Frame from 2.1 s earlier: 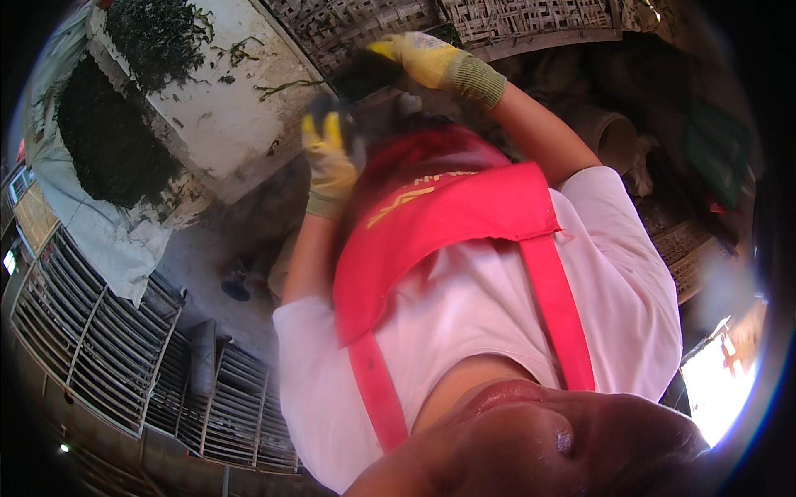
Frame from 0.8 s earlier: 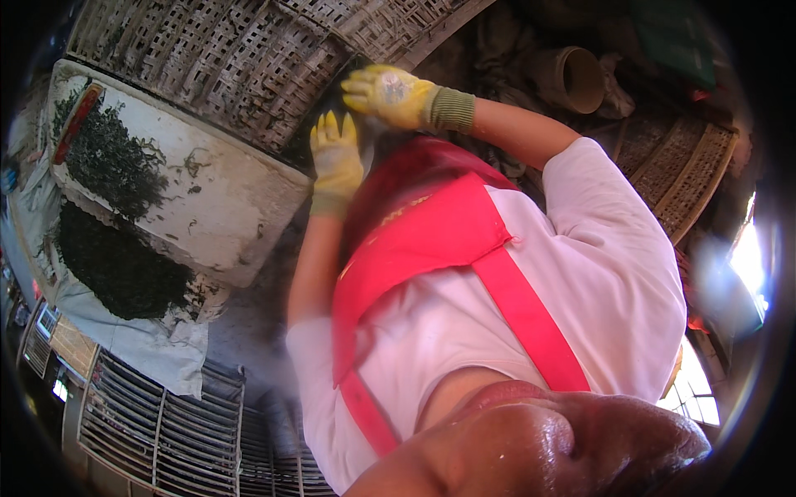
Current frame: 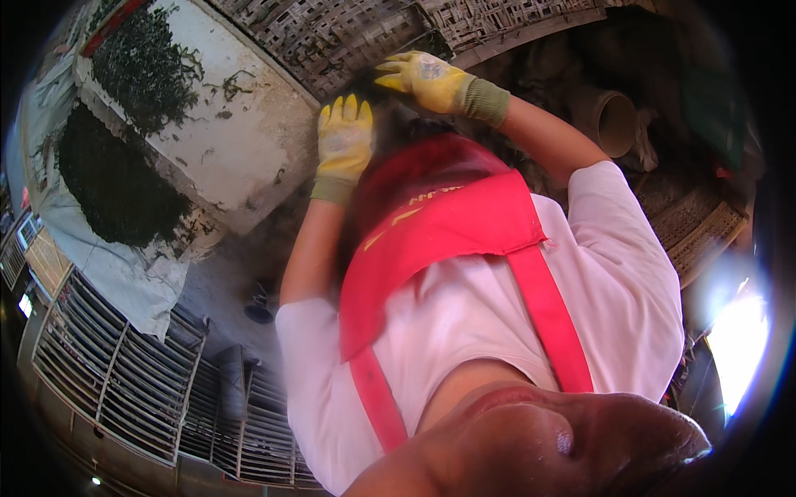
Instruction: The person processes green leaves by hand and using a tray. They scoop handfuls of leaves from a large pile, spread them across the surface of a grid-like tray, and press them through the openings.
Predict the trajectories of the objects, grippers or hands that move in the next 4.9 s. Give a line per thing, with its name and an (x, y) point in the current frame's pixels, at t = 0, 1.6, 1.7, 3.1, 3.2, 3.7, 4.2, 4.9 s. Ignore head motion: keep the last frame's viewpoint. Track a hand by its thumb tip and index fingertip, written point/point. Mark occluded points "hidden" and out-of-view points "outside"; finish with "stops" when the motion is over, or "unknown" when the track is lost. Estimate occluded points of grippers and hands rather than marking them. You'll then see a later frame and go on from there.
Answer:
bunch of green leaves: (368, 89) (334, 97) (334, 97) hidden hidden hidden hidden hidden
bunch of green leaves: hidden hidden hidden hidden hidden (57, 269) (43, 287) (77, 253)
flat gray slat: hidden (261, 65) (291, 78) hidden hidden hidden hidden (396, 79)
left hand: (364, 125)/(361, 102) (244, 89)/(225, 69) (245, 86)/(225, 67) (210, 245)/(193, 233) (210, 260)/(194, 250) (112, 243)/(90, 237) (63, 299)/(52, 278) (49, 302)/(45, 290)
right hand: (409, 84)/(380, 71) (301, 47)/(258, 25) (337, 52)/(293, 29) (145, 192)/(138, 193) (120, 193)/(109, 195) (49, 261)/(38, 260) unknown

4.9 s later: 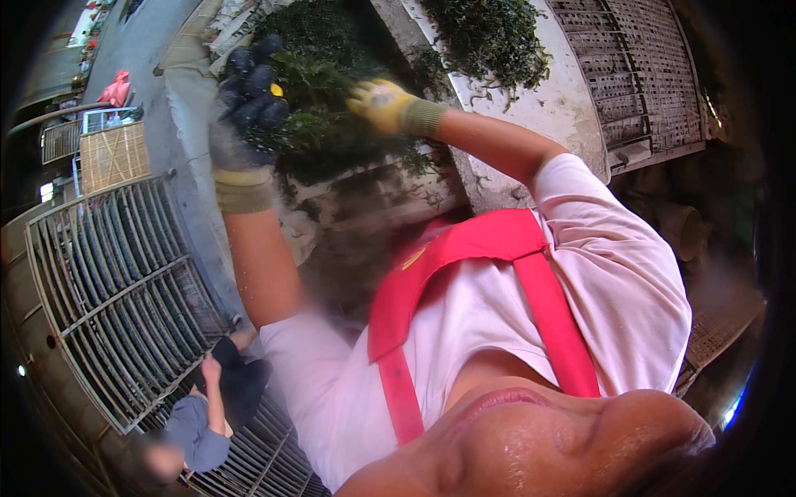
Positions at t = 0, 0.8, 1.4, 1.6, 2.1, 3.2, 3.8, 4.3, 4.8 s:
bunch of green leaves: (305, 89) (435, 86) (638, 125) (624, 126) (608, 129) (615, 128) (599, 136) (608, 136) (609, 146)
left hand: (233, 74)/(257, 48) (433, 80)/(439, 72) (610, 136)/(604, 131) (598, 135)/(589, 129) (600, 151)/(602, 136) (595, 160)/(603, 138) (633, 152)/(631, 129) (614, 154)/(607, 143) (612, 161)/(611, 150)
right hand: (373, 124)/(352, 107) (482, 133)/(456, 96) (670, 101)/(660, 90) (651, 118)/(646, 105) (630, 131)/(619, 116) (642, 127)/(629, 111) (645, 125)/(641, 101) (629, 149)/(620, 124) (612, 139)/(599, 126)

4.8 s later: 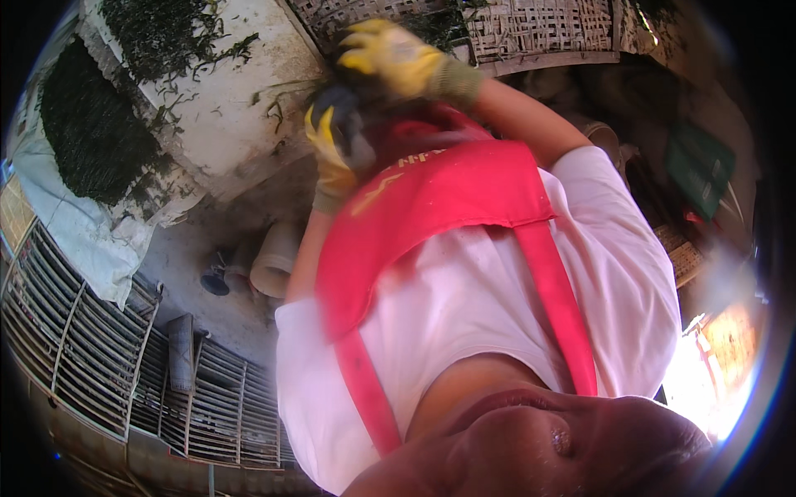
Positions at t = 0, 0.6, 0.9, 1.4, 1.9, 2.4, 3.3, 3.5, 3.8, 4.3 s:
bunch of green leaves: (354, 84) (372, 56) (363, 71) (407, 42) (407, 39) (418, 41) (396, 49) (400, 49) (406, 42) (397, 49)
left hand: (346, 111)/(344, 95) (340, 90)/(337, 64) (338, 110)/(339, 89) (365, 88)/(367, 64) (426, 56)/(437, 35) (373, 96)/(380, 63) (352, 95)/(356, 67) (339, 91)/(330, 63) (351, 95)/(353, 70) (354, 86)/(350, 61)
right hand: (374, 67)/(344, 55) (391, 59)/(365, 35) (379, 69)/(352, 58) (451, 45)/(430, 19) (468, 19)/outside (460, 37)/(435, 10) (457, 43)/(434, 26) (463, 57)/(437, 40) (474, 30)/(463, 14) (435, 46)/(416, 32)

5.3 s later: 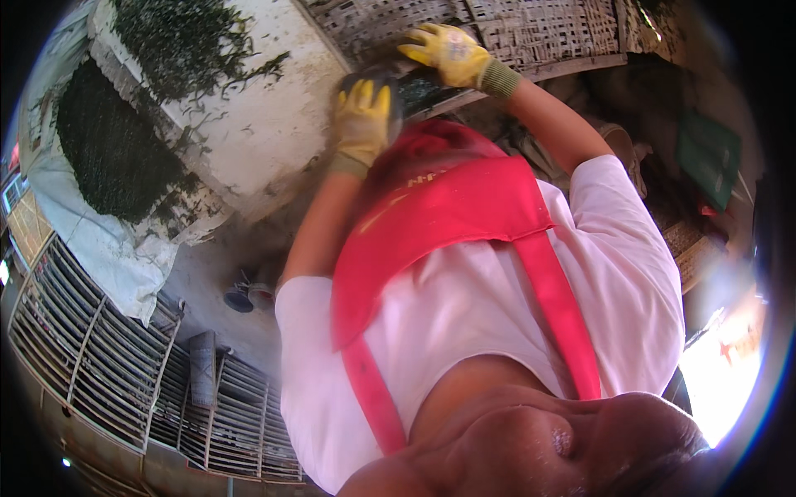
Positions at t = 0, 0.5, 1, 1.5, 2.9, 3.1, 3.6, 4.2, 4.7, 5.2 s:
bunch of green leaves: (410, 89) (433, 86) stops
bunch of green leaves: hidden hidden hidden hidden (32, 276) (27, 300) (115, 214) (422, 25) (383, 40) (363, 54)
left hand: (387, 105)/(383, 84) (269, 122)/(262, 104) (139, 202)/(141, 200) (141, 233)/(128, 219) unknown
right hand: (432, 66)/(400, 46) (334, 76)/(305, 43) (140, 166)/(129, 162) (82, 186)/(69, 192) (122, 222)/(101, 216) (63, 259)/(41, 267) (103, 176)/(93, 184) outside (435, 35)/(416, 17) (434, 26)/(425, 15)

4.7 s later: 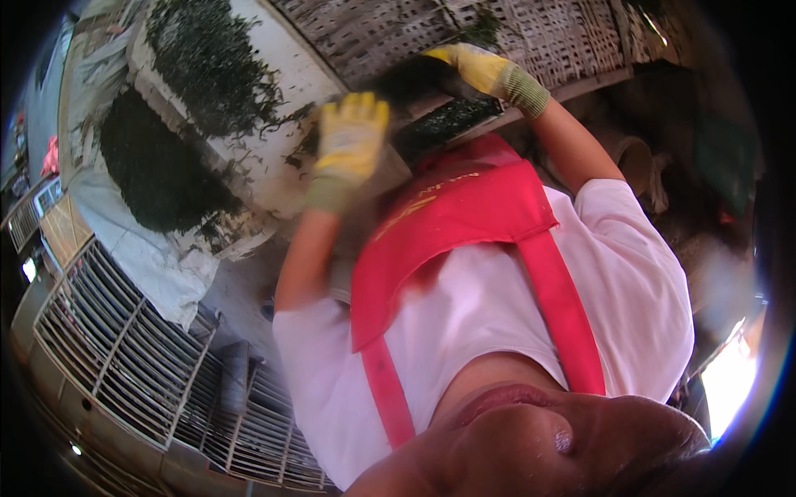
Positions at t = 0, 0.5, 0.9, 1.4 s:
bunch of green leaves: (404, 82) (387, 93) (396, 90) (414, 83)
small tuft of green leaves: hidden (204, 48) (186, 72) hidden
left hand: (363, 132)/(370, 104) (228, 63)/(213, 49) (182, 93)/(165, 79) (394, 118)/(402, 98)
right hand: (450, 76)/(433, 58) (448, 67)/(441, 56) (452, 66)/(440, 45) (474, 66)/(446, 45)

